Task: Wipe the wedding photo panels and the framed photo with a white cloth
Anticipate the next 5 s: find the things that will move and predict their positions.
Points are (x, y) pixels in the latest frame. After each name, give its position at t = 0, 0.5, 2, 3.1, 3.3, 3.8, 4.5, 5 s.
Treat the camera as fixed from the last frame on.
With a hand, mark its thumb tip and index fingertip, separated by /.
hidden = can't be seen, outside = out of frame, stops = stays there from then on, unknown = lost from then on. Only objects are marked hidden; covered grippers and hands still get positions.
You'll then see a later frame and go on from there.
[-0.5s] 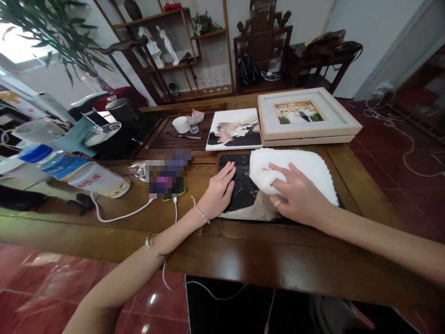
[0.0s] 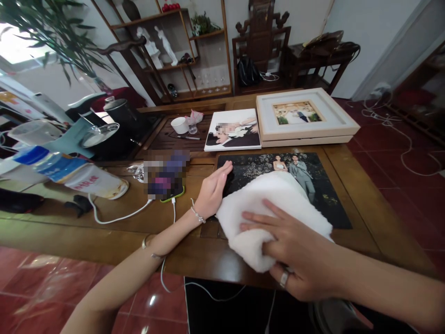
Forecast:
white fluffy cloth: (271, 219) (270, 171) (320, 199) (316, 198) (306, 164) (293, 214) (285, 157) (285, 230)
left hand: (227, 174)/(236, 166) (235, 185)/(241, 171) stops
right hand: (270, 259)/(250, 250) (258, 164)/(261, 172) (318, 221)/(324, 230) (310, 232)/(314, 237) (300, 181)/(298, 184) (282, 250)/(277, 248) (272, 166)/(271, 171) (268, 268)/(259, 257)

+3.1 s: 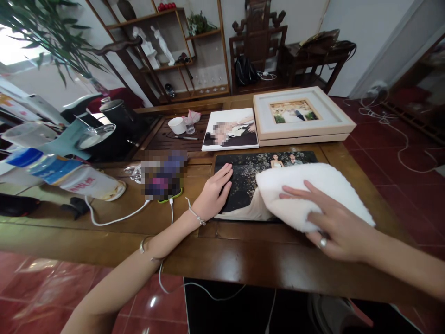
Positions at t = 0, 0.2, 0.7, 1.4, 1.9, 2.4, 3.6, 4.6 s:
white fluffy cloth: (313, 196) (303, 162) (291, 213) (282, 156) (282, 228) (274, 161) (239, 157) (321, 184)
right hand: (307, 230)/(311, 235) (298, 179)/(296, 183) (280, 248)/(275, 247) (269, 165)/(268, 170) (265, 267)/(257, 256) (256, 179)/(250, 177) (228, 153)/(230, 159) (313, 207)/(315, 212)

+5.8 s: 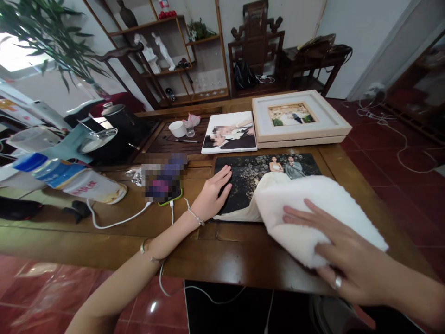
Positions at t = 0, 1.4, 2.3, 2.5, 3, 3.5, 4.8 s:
white fluffy cloth: (314, 219) (310, 186) (291, 215) (294, 183) (290, 180) (281, 190) (271, 160)
left hand: (232, 185)/(236, 173) (231, 185)/(237, 173) (232, 185)/(238, 173) (232, 185)/(238, 173) (231, 184)/(237, 171) (230, 184)/(237, 171) (224, 177)/(229, 160)
right hand: (318, 262)/(322, 269) (305, 224)/(307, 228) (292, 256)/(285, 252) (287, 211)/(281, 209) (276, 209)/(269, 208) (271, 222)/(259, 215) (251, 181)/(244, 175)

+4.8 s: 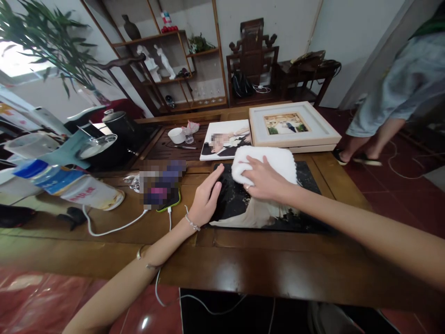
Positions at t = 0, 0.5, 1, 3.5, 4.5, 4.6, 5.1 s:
white fluffy cloth: (266, 167) (289, 215) (299, 192) (342, 156) (303, 180) (302, 178) (303, 193)
left hand: (221, 184)/(226, 167) (219, 180)/(221, 169) (196, 169)/(201, 166) (211, 173)/(216, 172) (226, 191)/(216, 175) (228, 192)/(220, 174) (226, 190)/(226, 175)
right hand: (247, 187)/(240, 181) (295, 251)/(278, 248) (278, 219)/(283, 221) (351, 209)/(338, 206) (306, 201)/(289, 202) (304, 199)/(288, 199) (304, 218)/(285, 219)

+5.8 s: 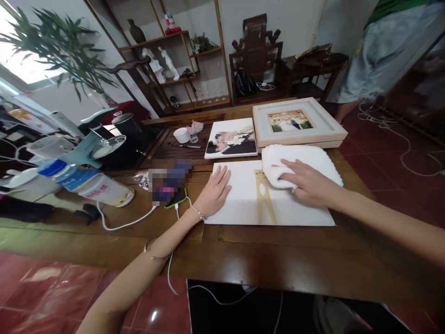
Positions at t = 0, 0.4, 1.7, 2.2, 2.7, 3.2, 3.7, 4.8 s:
white fluffy cloth: (300, 168) (300, 222) (266, 174) (267, 199) (265, 192) (265, 177) (257, 225) (298, 168)
left hand: (230, 186)/(232, 172) (230, 185)/(233, 172) (230, 185)/(235, 172) (229, 184)/(235, 171) (228, 184)/(234, 171) (230, 183)/(233, 171) (220, 173)/(229, 166) (231, 186)/(237, 175)
right hand: (298, 188)/(278, 181) (300, 258)/(277, 254) (257, 195)/(243, 187) (256, 227)/(240, 218) (253, 219)/(240, 211) (257, 198)/(241, 190) (242, 264)/(233, 255) (290, 169)/(277, 174)

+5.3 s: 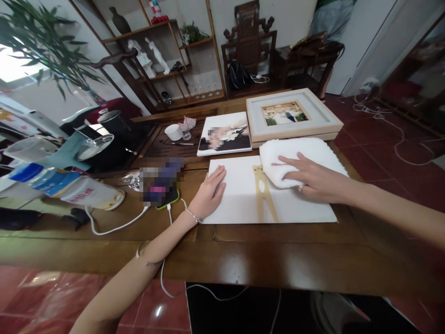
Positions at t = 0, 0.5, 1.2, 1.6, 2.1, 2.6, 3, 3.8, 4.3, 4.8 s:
white fluffy cloth: (302, 164) (316, 206) (315, 191) (311, 191) (281, 186) (271, 176) (267, 171) (257, 164) (264, 212) (248, 169)
left hand: (225, 184)/(230, 170) (225, 184)/(230, 171) (224, 184)/(228, 171) (225, 184)/(229, 172) (225, 184)/(229, 171) (225, 184)/(230, 172) (224, 183)/(228, 170) (223, 183)/(229, 170) (221, 184)/(229, 171) (215, 174)/(221, 163)
right hand: (303, 185)/(282, 184) (331, 238)/(312, 246) (321, 220)/(304, 221) (324, 220)/(306, 223) (275, 212)/(252, 206) (275, 197)/(251, 191) (256, 195)/(242, 188) (247, 185)/(234, 178) (245, 247)/(237, 237) (236, 191)/(227, 185)

